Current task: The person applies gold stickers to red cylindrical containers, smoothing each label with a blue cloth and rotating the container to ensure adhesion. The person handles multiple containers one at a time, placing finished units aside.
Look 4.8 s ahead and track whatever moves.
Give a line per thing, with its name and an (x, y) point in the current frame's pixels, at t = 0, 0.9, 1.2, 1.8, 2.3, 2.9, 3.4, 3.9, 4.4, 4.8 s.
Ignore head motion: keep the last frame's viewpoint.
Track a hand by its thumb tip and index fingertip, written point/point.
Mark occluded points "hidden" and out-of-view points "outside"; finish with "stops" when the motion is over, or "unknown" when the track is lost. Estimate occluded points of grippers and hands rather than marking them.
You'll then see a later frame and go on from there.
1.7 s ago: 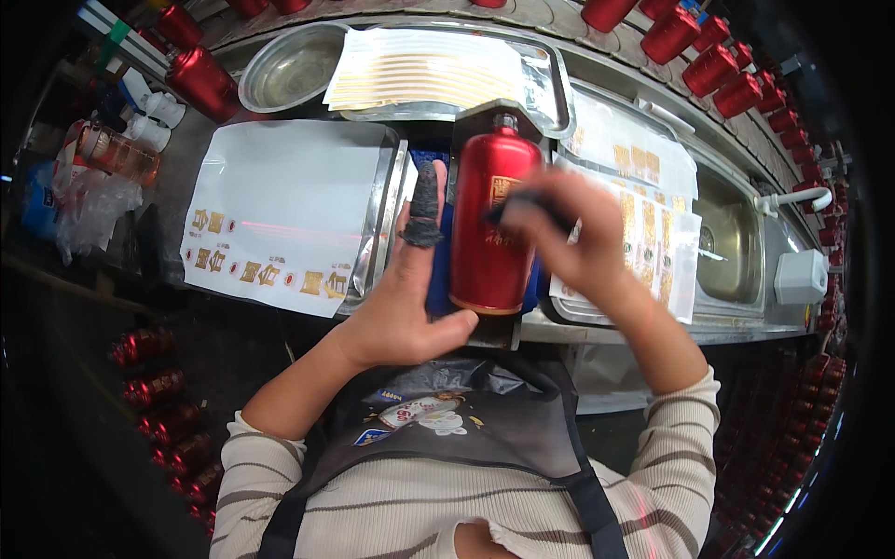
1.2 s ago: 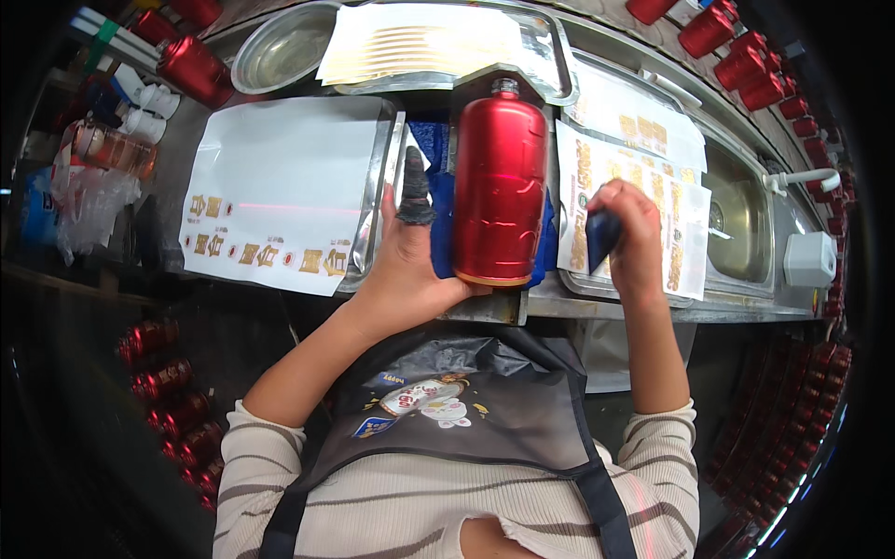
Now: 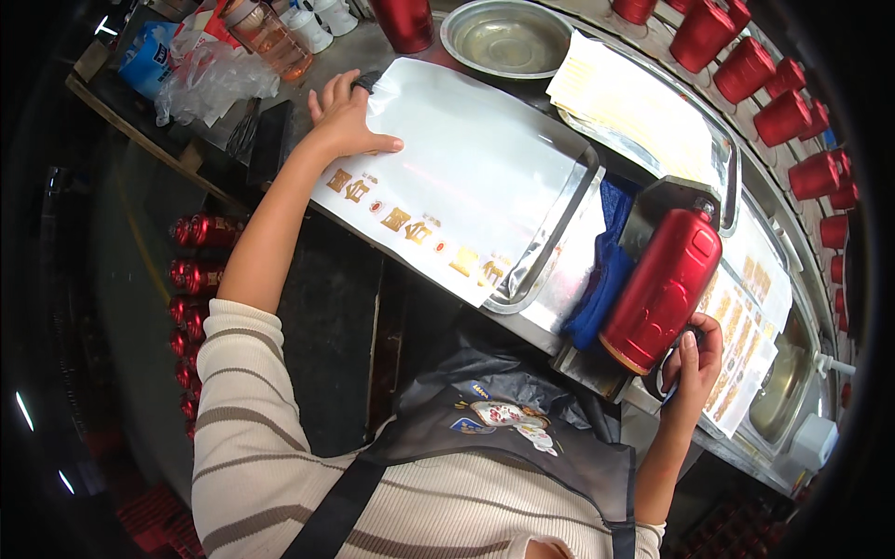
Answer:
gold Chinese character sticker: hidden (378, 142) (380, 140) (499, 63) (515, 51) (737, 335) (700, 297) (705, 293) (706, 290) (713, 290)
left hand: (392, 149)/(354, 94) (381, 138)/(380, 136) (377, 140)/(380, 131) (497, 37)/(489, 25) (506, 23)/(494, 16) (700, 258)/(708, 222) (698, 243)/(704, 224) (698, 238)/(705, 218) (697, 220)/(701, 201) (671, 304)/(655, 231)
right hand: (684, 334)/(689, 318) (683, 332)/(690, 316) (683, 332)/(689, 316) (677, 335)/(684, 318) (660, 361)/(683, 328) (627, 358)/(684, 305) (673, 305)/(689, 274) (669, 304)/(685, 276) (669, 305)/(684, 275) (674, 307)/(713, 256)

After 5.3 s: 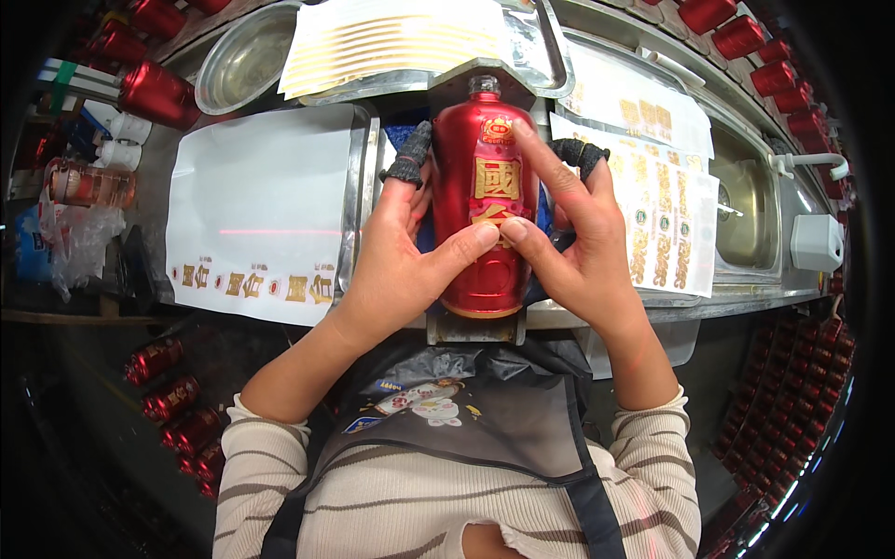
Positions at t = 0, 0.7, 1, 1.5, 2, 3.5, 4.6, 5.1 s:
blue squeegee card: hidden (528, 225) (529, 225) (553, 212) (552, 213) (561, 260) hidden hidden
left hand: (495, 226)/(453, 153) (495, 233)/(448, 158) (495, 233)/(454, 168) (482, 129)/(453, 106) (483, 121)/(456, 112) (477, 170)/(437, 165) (492, 230)/(452, 187) (493, 229)/(453, 186)
right hand: (507, 223)/(520, 134) (496, 142)/(524, 114) (496, 140)/(524, 116) (526, 120)/(522, 112) (512, 127)/(520, 112) (533, 167)/(539, 137) (529, 199)/(549, 129) (506, 200)/(506, 127)

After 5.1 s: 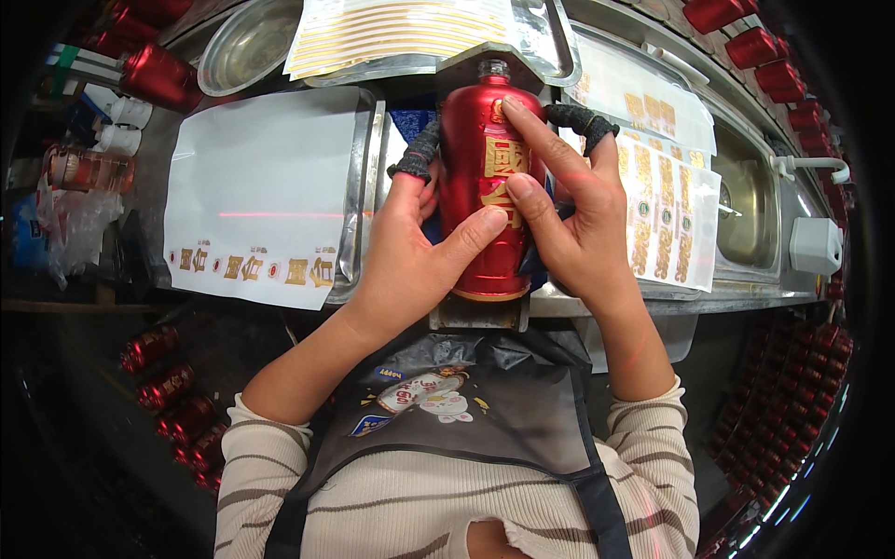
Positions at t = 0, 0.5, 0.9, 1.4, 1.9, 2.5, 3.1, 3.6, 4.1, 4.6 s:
blue squeegee card: hidden (551, 220) (546, 209) (543, 208) (543, 203) (558, 211) (552, 279) (554, 283) (551, 281) (562, 197)
left hand: (499, 211)/(459, 168) (507, 123)/(469, 98) (490, 102)/(461, 104) (493, 102)/(471, 96) (493, 92)/(466, 95) (514, 108)/(461, 104) (488, 192)/(438, 171) (491, 206)/(446, 160) (488, 205)/(441, 170) (508, 217)/(454, 184)
right hand: (513, 182)/(514, 110) (520, 126)/(535, 93) (521, 119)/(526, 92) (516, 111)/(527, 99) (519, 107)/(526, 101) (535, 118)/(530, 94) (529, 189)/(543, 138) (530, 194)/(545, 136) (525, 194)/(541, 140) (558, 187)/(580, 145)

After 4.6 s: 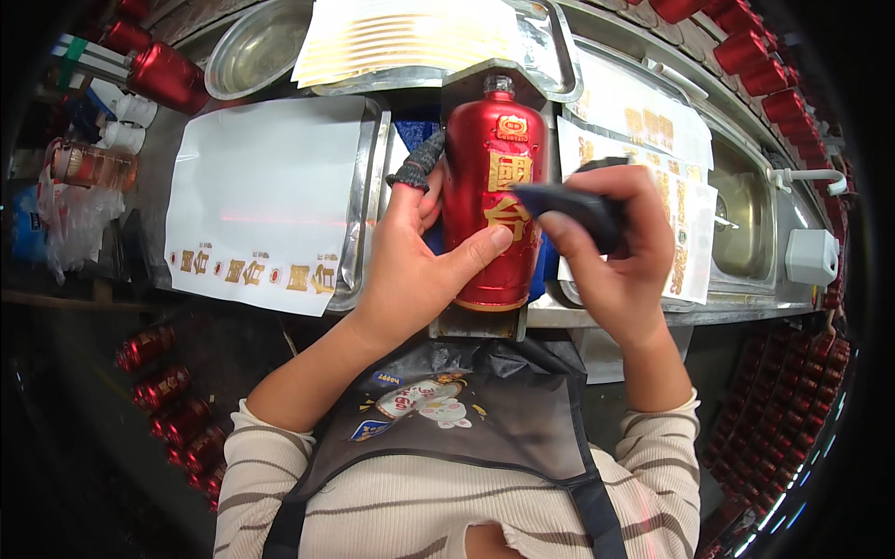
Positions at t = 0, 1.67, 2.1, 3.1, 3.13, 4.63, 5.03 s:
blue squeegee card: (562, 210) (579, 278) (535, 253) (577, 238) (576, 241) (528, 241) (565, 235)
gold Chinese character sticker: (509, 180) (500, 178) (500, 182) (504, 172) (504, 173) (519, 163) (511, 159)
left hand: (509, 228)/(457, 194) (493, 261)/(492, 224) (461, 200)/(460, 169) (506, 233)/(474, 212) (507, 236)/(477, 215) (503, 184)/(477, 161) (511, 168)/(469, 124)
right hand: (558, 200)/(581, 160) (578, 219)/(580, 228) (504, 213)/(541, 210) (580, 226)/(590, 195) (577, 229)/(591, 198) (544, 264)/(533, 254) (559, 221)/(584, 201)

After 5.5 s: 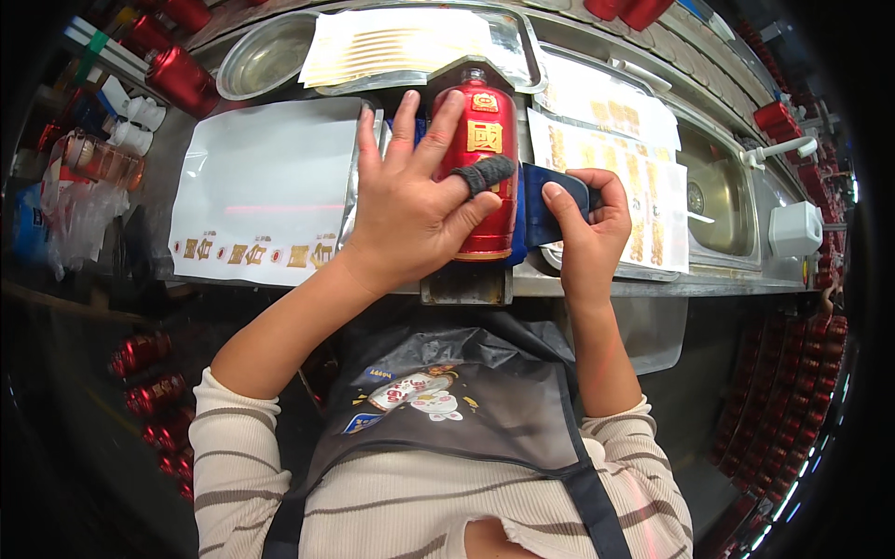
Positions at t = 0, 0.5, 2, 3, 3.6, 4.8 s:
blue squeegee card: (551, 204) (556, 197) (532, 197) (671, 269) (708, 236) (589, 285)
gold band sticker with green emblem: (657, 212) (657, 212) (657, 212) (660, 208) (685, 211) (475, 245)
left hand: (493, 205)/(474, 182) (448, 215)/(444, 182) (469, 178)/(450, 145) unknown
right hand: (548, 186)/(568, 177) (549, 176)/(566, 171) (527, 199)/(542, 184) (666, 234)/(681, 242) (698, 216)/(704, 217) (544, 237)/(550, 237)

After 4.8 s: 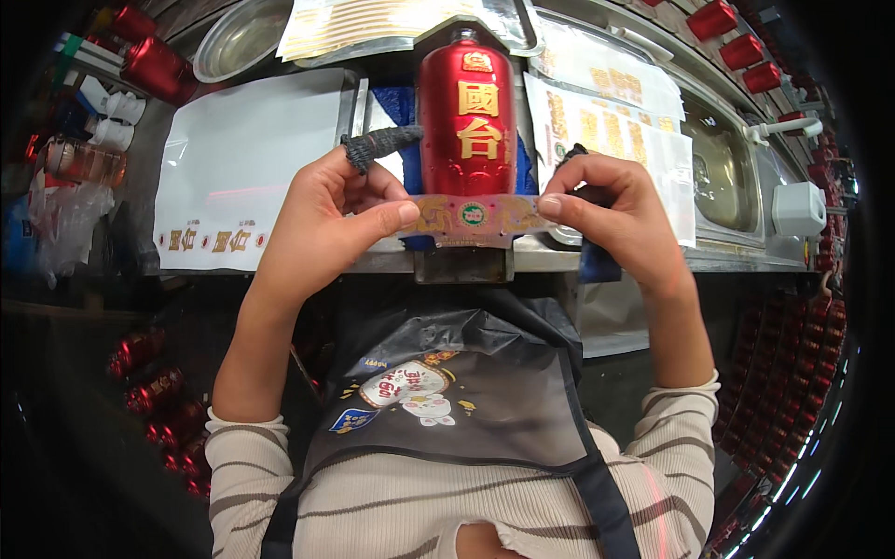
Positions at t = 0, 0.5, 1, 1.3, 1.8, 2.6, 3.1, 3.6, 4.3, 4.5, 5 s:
blue squeegee card: (598, 257) (571, 244) (563, 240) (562, 240) (564, 238) (545, 250) (533, 253) (543, 247) (551, 268) stops
gold band sticker with green emblem: (473, 215) (474, 191) (475, 192) (476, 191) (476, 193) (476, 192) (475, 191) (477, 190) (478, 189) (482, 189) (487, 188)
left hand: (415, 203)/(403, 176) (415, 177)/(402, 160) (419, 174)/(403, 157) (421, 173)/(405, 156) (416, 175)/(402, 147) (447, 184)/(418, 128) (448, 179)/(423, 124) (466, 173)/(436, 134) (434, 203)/(412, 137) (437, 197)/(420, 134) (452, 205)/(427, 134)
right hand: (548, 205)/(555, 205) (528, 181)/(534, 187) (520, 178)/(525, 185) (518, 177)/(522, 184) (523, 173)/(527, 174) (502, 181)/(516, 155) (485, 182)/(516, 156) (499, 172)/(517, 152) (511, 200)/(522, 151) (507, 205)/(524, 154) (506, 205)/(527, 152)

